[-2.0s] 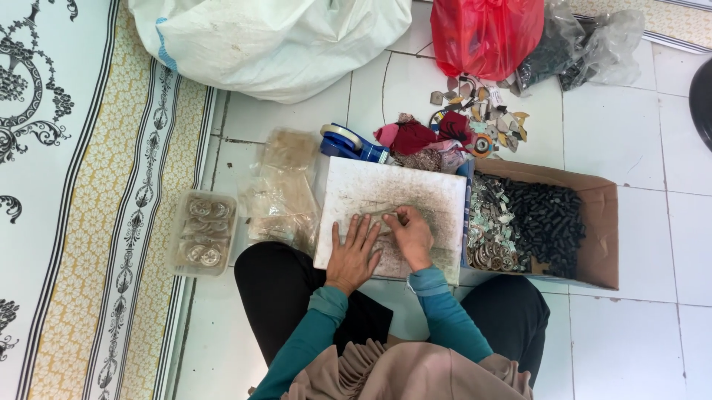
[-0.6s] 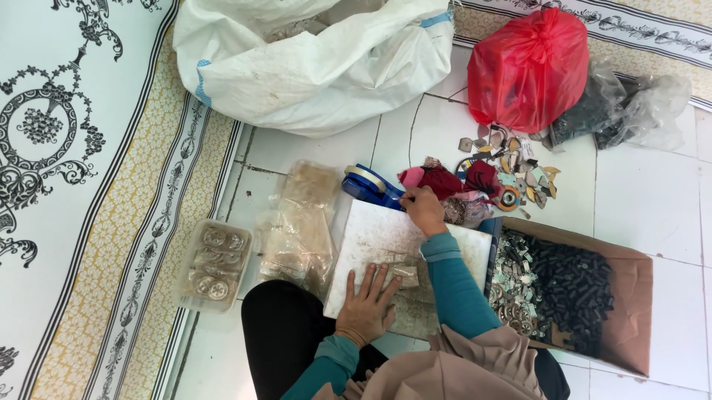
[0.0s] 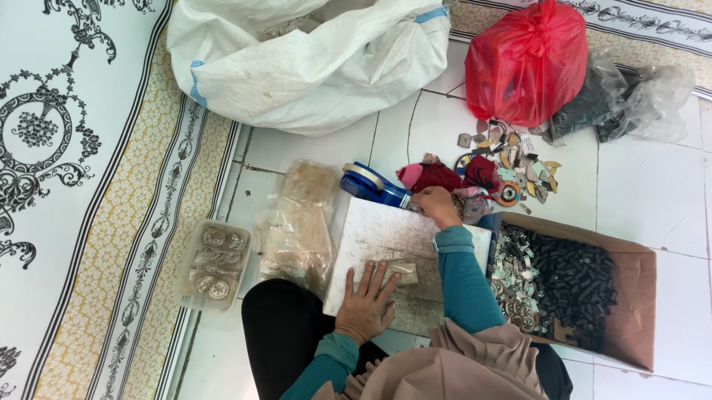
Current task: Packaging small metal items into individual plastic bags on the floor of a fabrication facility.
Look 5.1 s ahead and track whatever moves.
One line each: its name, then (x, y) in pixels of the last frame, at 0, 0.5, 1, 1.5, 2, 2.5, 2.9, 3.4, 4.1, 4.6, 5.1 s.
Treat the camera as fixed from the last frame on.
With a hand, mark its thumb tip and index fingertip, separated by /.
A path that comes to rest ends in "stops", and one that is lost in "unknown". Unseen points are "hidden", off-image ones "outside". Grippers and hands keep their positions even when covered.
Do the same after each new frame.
small clear plastic packet of metal rings: (395, 272) (396, 274) (396, 272) (393, 271) (389, 271) (394, 267) (392, 263) (391, 265) (392, 282) (341, 296) (282, 277)
left hand: (391, 304)/(396, 271) (391, 304)/(397, 272) (392, 304)/(396, 272) (392, 298)/(399, 272) (393, 298)/(396, 273) (393, 297)/(397, 273) (394, 297)/(395, 271) (393, 296)/(391, 268) (388, 304)/(386, 283) (338, 300)/(342, 299) (264, 286)/(264, 279)
right hand: (413, 200)/(415, 203) (411, 203)/(418, 206) (420, 193)/(423, 194) (399, 258)/(396, 250) (392, 266)/(390, 260) (392, 263)/(409, 239) (390, 252)/(414, 233) (405, 250)/(417, 233) (402, 290)/(406, 271) (355, 302)/(362, 270) (293, 287)/(287, 273)

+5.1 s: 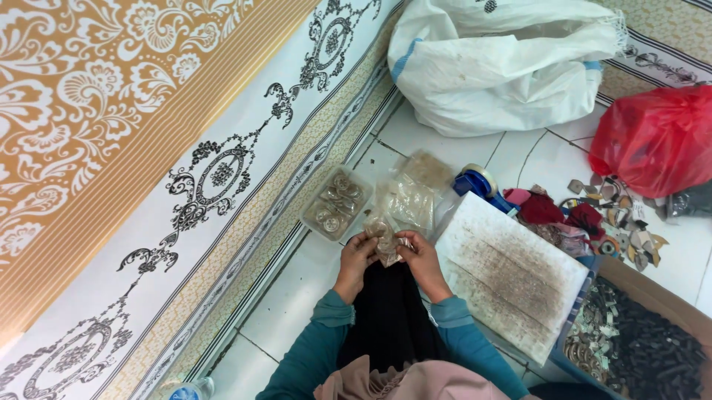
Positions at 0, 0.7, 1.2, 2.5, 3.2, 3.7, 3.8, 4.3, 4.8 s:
small clear plastic packet of metal rings: (384, 239) (330, 218) (331, 209) stops
red and pink cloth: (534, 207) (534, 207) (534, 207) (494, 300) (482, 332) (521, 331) (511, 300) (507, 293) (492, 303)
left hand: (378, 235)/(374, 232) (336, 218)/(314, 211) (453, 239)/(457, 229) (532, 294)/(540, 291) (535, 303)/(551, 287) (553, 311)/(544, 281) (533, 286)/(538, 265) (508, 271)/(517, 271) (501, 272)/(513, 288)
right hand: (397, 248)/(396, 235) (354, 228)/(347, 220) (480, 248)/(479, 237) (550, 360)/(534, 342) (545, 321)/(551, 289) (544, 329)/(550, 303) (526, 328)/(509, 295) (512, 330)/(553, 295) (488, 335)/(503, 298)

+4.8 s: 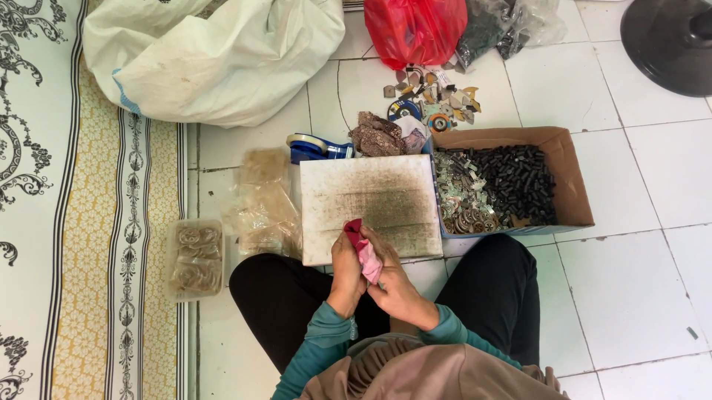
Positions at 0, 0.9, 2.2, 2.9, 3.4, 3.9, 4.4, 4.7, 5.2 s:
red and pink cloth: (364, 251) (405, 241) (383, 147) (399, 119) (391, 126) stops
round silver metal ring: hidden hidden hidden hidden hidden hidden (452, 196) (440, 185) (352, 170)
left hand: (344, 225)/(361, 231) (418, 272)/(419, 247) (403, 217)/(393, 200) (416, 140)/(424, 122) (435, 206)/(433, 204) (440, 208)/(440, 204) (443, 203)/(447, 190) (436, 192)/(436, 188) (346, 168)/(345, 170)
right hand: (368, 283)/(351, 249) (420, 219)/(412, 206) (470, 166)/(467, 157) (470, 190)/(466, 183) (464, 207)/(457, 200) (457, 209)/(454, 204) (457, 196)/(455, 195) (446, 186)/(445, 182) (357, 171)/(357, 171)

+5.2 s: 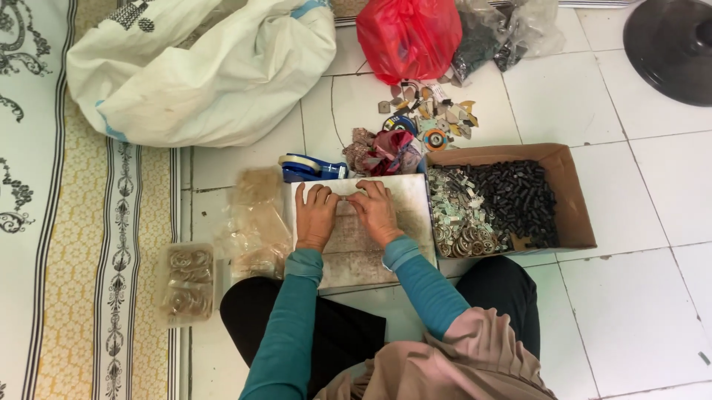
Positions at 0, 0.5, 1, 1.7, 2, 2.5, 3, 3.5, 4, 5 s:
left hand: (337, 196)/(337, 198) (327, 206)/(326, 206) (374, 197)/(375, 184) (430, 228)/(426, 228) (433, 227)/(433, 223) (443, 228)/(445, 211) (438, 222)/(441, 214) (436, 215)/(439, 212) stops
right hand: (349, 199)/(349, 199) (346, 209)/(340, 207) (402, 196)/(406, 184) (441, 231)/(441, 219) (448, 229)/(449, 228) (448, 213)/(452, 215) (445, 216)/(451, 218) (445, 220)/(448, 209) (466, 213)/(465, 194) (461, 203)/(460, 199)

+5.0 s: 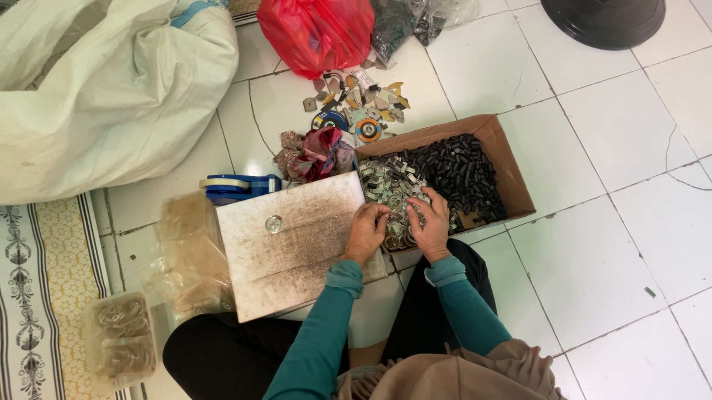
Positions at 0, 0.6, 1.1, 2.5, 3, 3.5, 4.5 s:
round silver metal ring: (388, 214) (293, 238) (283, 235) (274, 237) stops
left hand: (386, 216)/(388, 213) (289, 245)/(286, 246) (275, 247)/(273, 244) (378, 218)/(374, 212) (389, 203)/(390, 201) (389, 205)/(397, 201) (381, 215)/(379, 207)
right hand: (408, 205)/(407, 200) (306, 241)/(305, 240) (294, 243)/(290, 238) (393, 217)/(391, 211) (402, 196)/(400, 196) (463, 183)/(482, 172) (396, 216)/(395, 206)

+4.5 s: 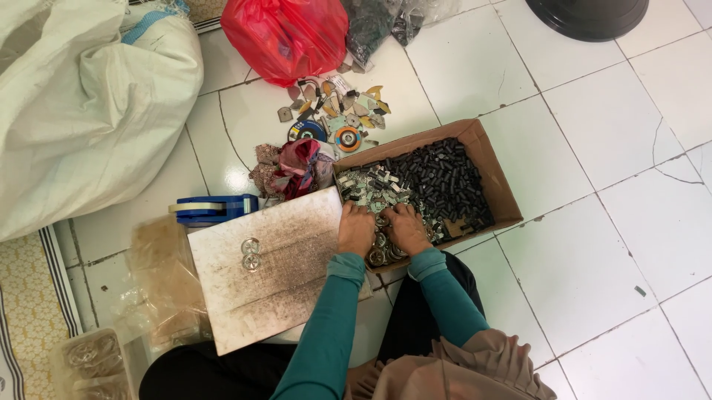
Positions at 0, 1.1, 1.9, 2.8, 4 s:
round silver metal ring: hidden (358, 241) (250, 292) (248, 289) (253, 283)
left hand: (370, 228)/(367, 220) (355, 243)/(362, 236) (246, 294)/(251, 281) (275, 286)/(279, 273) (385, 254)/(386, 253)
right hand: (385, 228)/(384, 218) (380, 228)/(379, 230) (250, 295)/(243, 291) (293, 284)/(278, 276) (420, 229)/(422, 229)

